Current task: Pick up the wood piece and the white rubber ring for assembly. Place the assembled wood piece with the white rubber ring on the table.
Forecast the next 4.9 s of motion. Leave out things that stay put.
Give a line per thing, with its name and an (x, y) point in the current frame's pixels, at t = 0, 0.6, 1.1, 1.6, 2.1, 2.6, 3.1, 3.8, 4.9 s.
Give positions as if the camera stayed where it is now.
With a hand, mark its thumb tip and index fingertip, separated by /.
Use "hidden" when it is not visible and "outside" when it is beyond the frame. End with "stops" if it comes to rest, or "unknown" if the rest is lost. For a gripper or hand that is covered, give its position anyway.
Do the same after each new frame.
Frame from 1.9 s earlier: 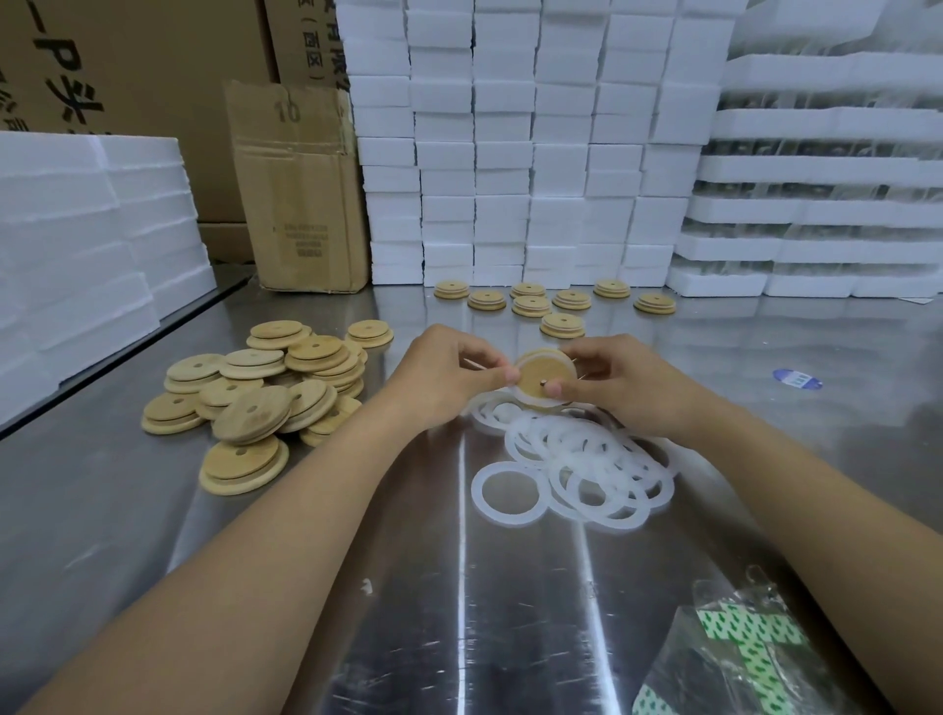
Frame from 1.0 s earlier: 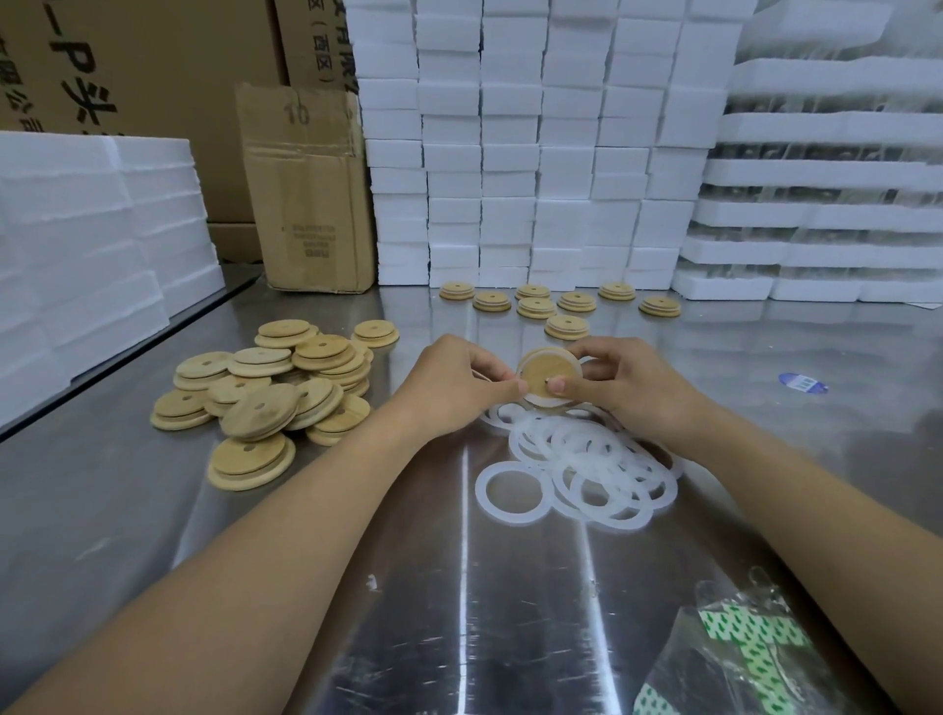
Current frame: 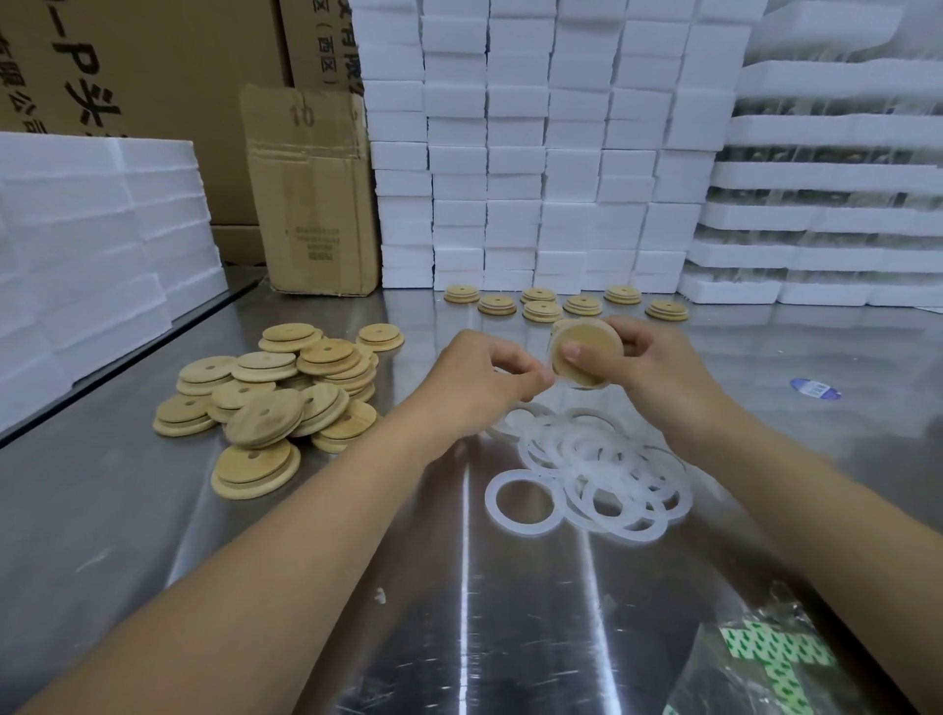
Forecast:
round wooden lid: (585, 352) (575, 369) (618, 369) (640, 376) (636, 313) stops
round wooden lid: (327, 355) (327, 355) (327, 355) (327, 355) (327, 355) (388, 366) (452, 378) (469, 358) (498, 338)
white rubber ring: (585, 354) (575, 370) (619, 370) (641, 378) hidden hidden hidden hidden hidden
left hand: (549, 373)/(544, 385) (541, 348)/(542, 359) (521, 327)/(526, 351) (512, 333)/(521, 351) (451, 350)/(456, 341) (411, 367)/(416, 346) (469, 377)/(459, 359) (483, 382)/(470, 326) (499, 368)/(505, 309)
right hand: (566, 346)/(566, 341) (565, 352)/(561, 354) (609, 342)/(618, 369) (653, 361)/(661, 345) (635, 378)/(642, 351) (632, 384)/(637, 364) (596, 382)/(584, 383) (548, 402)/(548, 403) (543, 404)/(540, 387)

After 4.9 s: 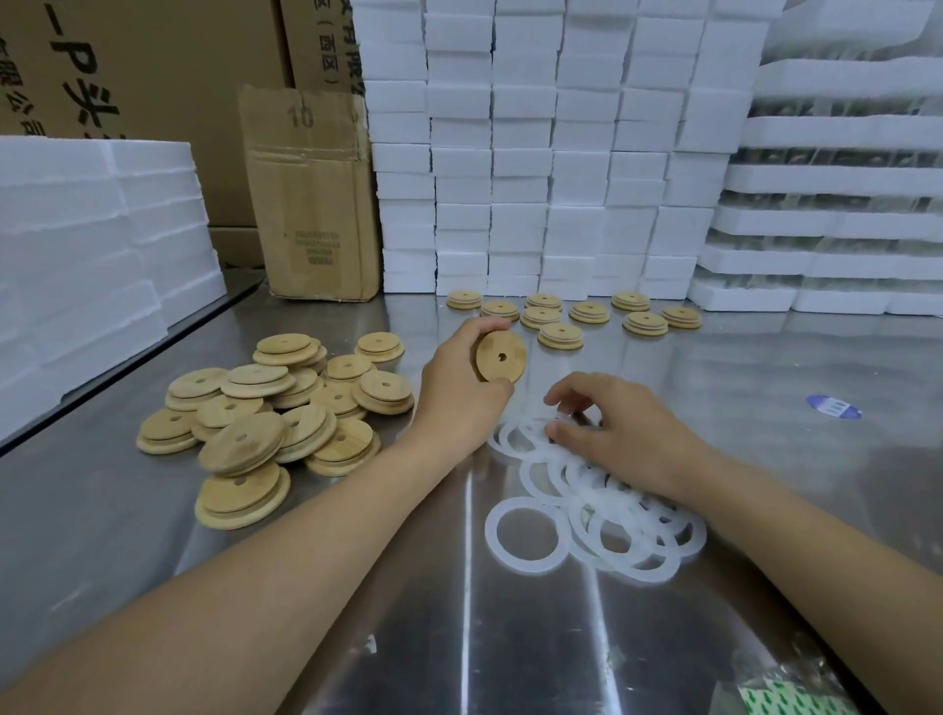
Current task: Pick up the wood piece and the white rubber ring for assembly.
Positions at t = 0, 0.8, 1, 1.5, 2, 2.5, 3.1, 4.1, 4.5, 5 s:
round wooden lid: (501, 357) (535, 357) (543, 366) (545, 379) (538, 384) stops
white rubber ring: (567, 429) (539, 372) (543, 374) (548, 377) (546, 384) (540, 386) stops
left hand: (501, 383)/(508, 322) (536, 371)/(549, 334) (527, 364)/(541, 337) (524, 363)/(547, 340) (523, 362)/(538, 346) (515, 373)/(514, 372) (514, 374)/(515, 372) (519, 386)/(512, 392) (519, 401)/(506, 405) (526, 414)/(508, 420)
right hand: (547, 423)/(545, 403) (560, 355)/(564, 360) (566, 354)/(568, 357) (574, 354)/(573, 363) (571, 373)/(571, 381) (570, 372)/(572, 385) (568, 374)/(570, 387) (569, 385)/(577, 397) (564, 378)/(569, 393) (565, 376)/(567, 389)

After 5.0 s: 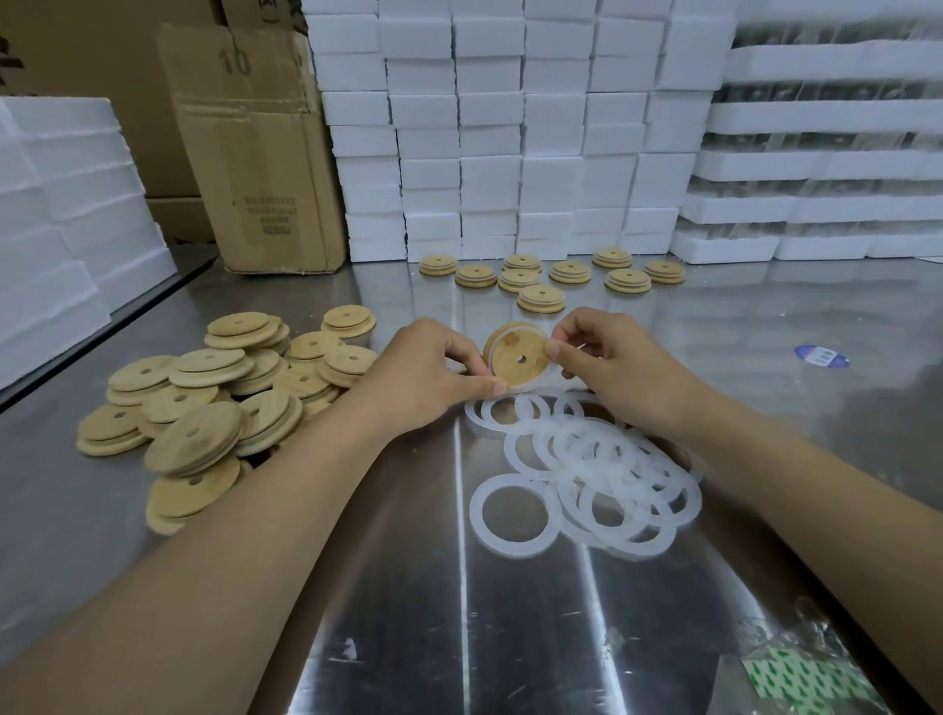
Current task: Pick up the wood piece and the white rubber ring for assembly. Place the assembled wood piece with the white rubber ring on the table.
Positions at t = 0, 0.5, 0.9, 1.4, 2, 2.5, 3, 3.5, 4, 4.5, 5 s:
round wooden lid: (519, 355) (520, 355) (523, 356) (520, 322) (518, 326) (517, 338) (498, 326) (517, 354) (634, 353) (585, 278) (585, 278)
white rubber ring: (520, 358) (522, 359) (525, 362) (520, 327) (518, 328) (517, 337) (498, 328) (517, 358) (634, 357) hidden hidden
left hand: (508, 385)/(489, 393) (508, 385)/(491, 391) (511, 384)/(495, 391) (520, 354)/(473, 349) (517, 329)/(517, 292) (516, 347)/(513, 305) (498, 328)/(489, 301) (496, 317)/(516, 326) (490, 325)/(510, 329) (488, 328)/(510, 332) (506, 345)/(521, 350)
right hand: (547, 342)/(551, 356) (548, 356)/(551, 366) (550, 375)/(554, 383) (547, 341)/(554, 350) (554, 333)/(557, 314) (553, 348)/(524, 301) (546, 361)/(543, 376) (536, 343)/(550, 342) (659, 337)/(666, 344) (614, 355)/(600, 297) (596, 363)/(581, 361)

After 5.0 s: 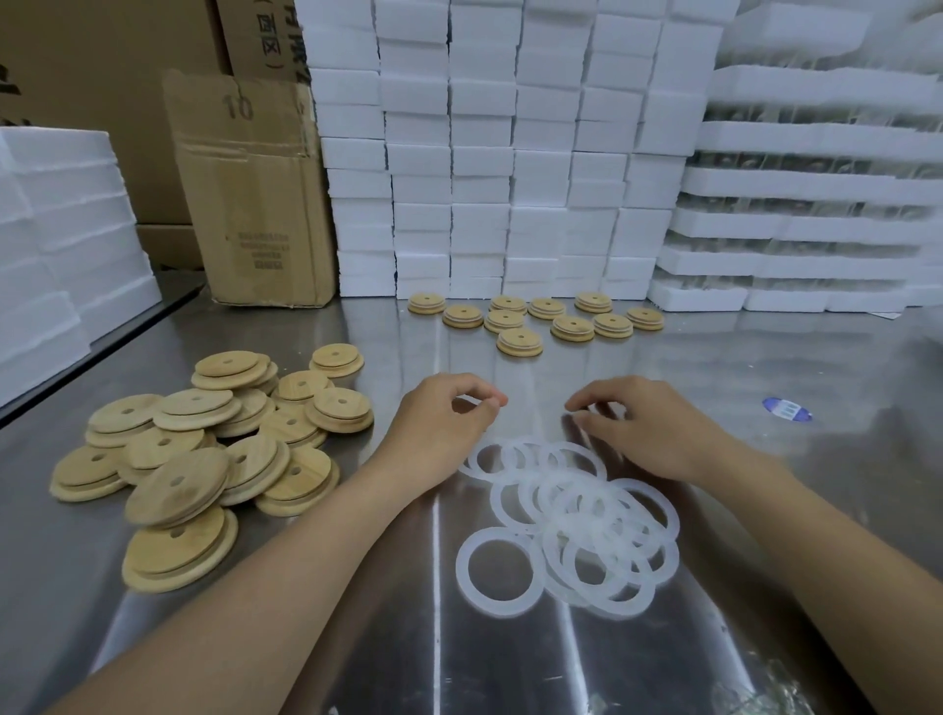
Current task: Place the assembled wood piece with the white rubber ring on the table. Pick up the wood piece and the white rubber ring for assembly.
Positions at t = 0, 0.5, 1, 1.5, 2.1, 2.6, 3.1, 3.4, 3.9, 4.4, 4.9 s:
round wooden lid: (340, 408) (340, 408) hidden hidden (456, 372) (526, 397) (562, 445) (537, 424) (531, 424) stops
white rubber ring: hidden hidden (573, 453) (557, 451) (499, 460) (527, 403) (527, 403) (540, 391) (539, 410) (532, 419) (530, 417)
left hand: (493, 393)/(508, 398) (501, 403)/(516, 409) (395, 400)/(398, 371) (397, 410)/(401, 393) (399, 320)/(470, 390) (495, 337)/(530, 374) (571, 438)/(564, 406) (530, 419)/(534, 380) (522, 401)/(538, 404) (520, 395)/(521, 384) (511, 398)/(514, 386)
right hand: (579, 412)/(565, 408) (556, 440)/(560, 444) (560, 430)/(565, 437) (550, 422)/(552, 425) (509, 429)/(500, 417) (543, 377)/(544, 364) (542, 381)/(541, 370) (559, 371)/(555, 360) (553, 384)/(550, 376) (548, 392)/(552, 392) (555, 396)/(559, 403)

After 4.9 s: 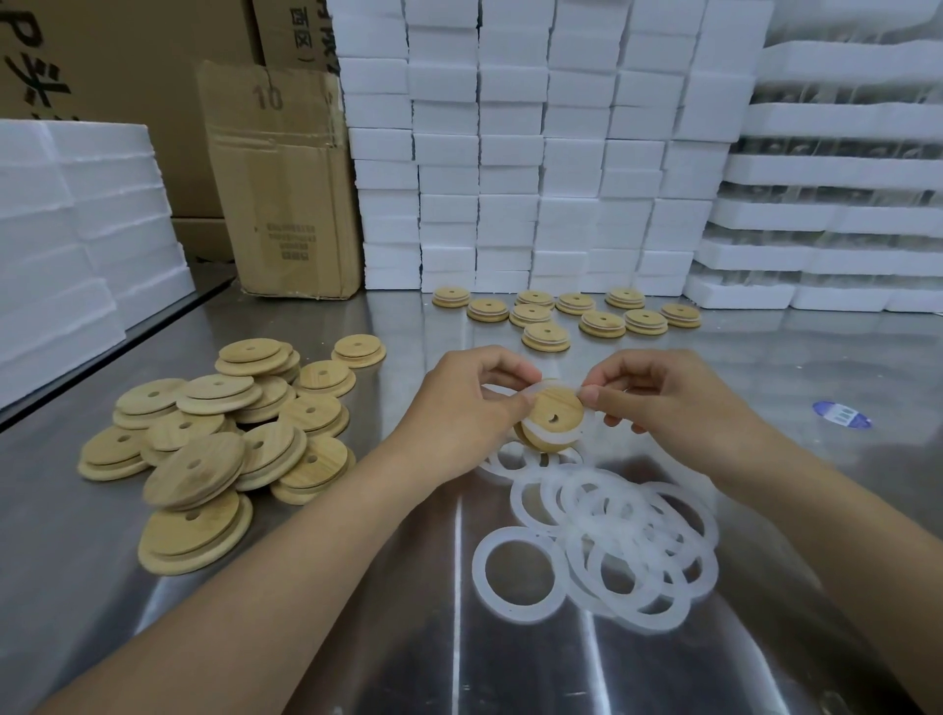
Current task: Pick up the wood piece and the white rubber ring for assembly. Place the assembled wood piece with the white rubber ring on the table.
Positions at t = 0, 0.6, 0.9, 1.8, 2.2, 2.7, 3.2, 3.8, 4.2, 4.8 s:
round wooden lid: (553, 417) (549, 417) (548, 416) (542, 417) (544, 417) (549, 418) (557, 416) (555, 395) (552, 385) (631, 398)
white rubber ring: (554, 413) (552, 412) (550, 412) (546, 417) (547, 419) (549, 421) (554, 418) (555, 400) (553, 391) (632, 402)
left hand: (535, 391)/(538, 380) (530, 397)/(531, 386) (531, 406)/(514, 410) (523, 433)/(508, 434) (529, 425)/(504, 431) (527, 427)/(508, 435) (520, 411)/(508, 411) (524, 371)/(532, 367) (524, 362)/(529, 361) (506, 359)/(520, 363)
right hand: (581, 391)/(586, 398) (578, 407)/(582, 421) (579, 409)/(585, 424) (577, 418)/(584, 431) (576, 427)/(585, 437) (578, 437)/(590, 447) (589, 420)/(593, 432) (591, 392)/(582, 357) (561, 422)/(556, 353) (622, 409)/(652, 393)

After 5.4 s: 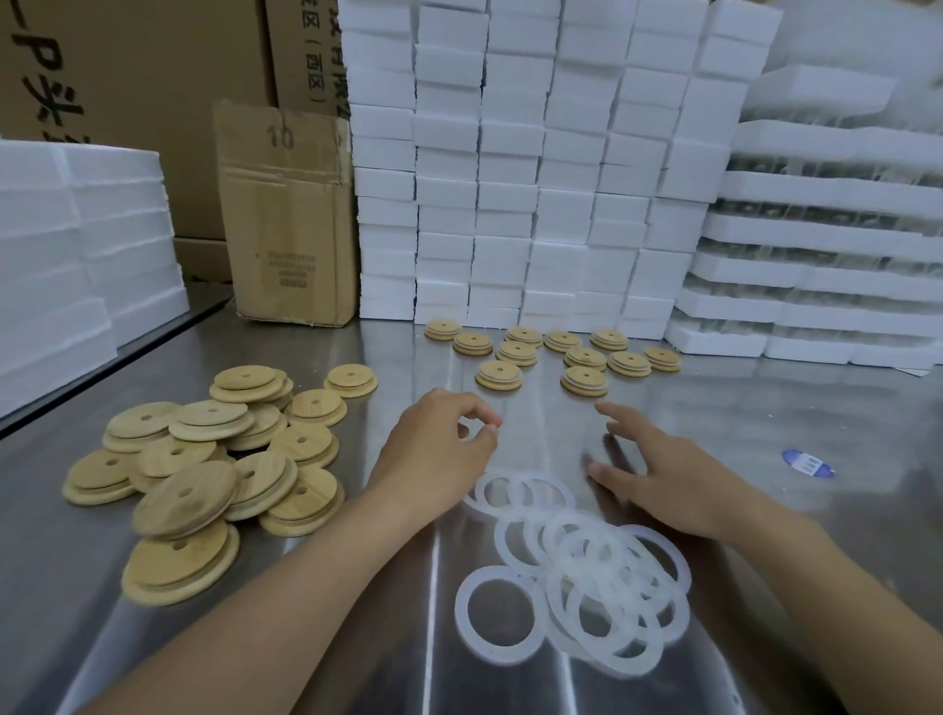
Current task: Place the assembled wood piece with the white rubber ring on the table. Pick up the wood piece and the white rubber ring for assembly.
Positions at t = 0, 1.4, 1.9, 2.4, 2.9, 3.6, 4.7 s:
round wooden lid: (315, 408) (433, 425) (485, 415) (518, 444) (538, 445) (534, 449) (546, 428)
white rubber ring: hidden (552, 484) (549, 458) (530, 459) (537, 445) (538, 444) (550, 425)
left hand: (490, 419)/(501, 421) (448, 426)/(434, 401) (505, 428)/(482, 387) (527, 428)/(541, 403) (534, 424)/(552, 395) (520, 421)/(549, 399) (526, 414)/(517, 408)
right hand: (587, 463)/(595, 400) (554, 467)/(525, 470) (547, 438)/(552, 446) (550, 429)/(553, 441) (554, 427)/(562, 433) (566, 436)/(569, 447) (561, 439)/(564, 423)

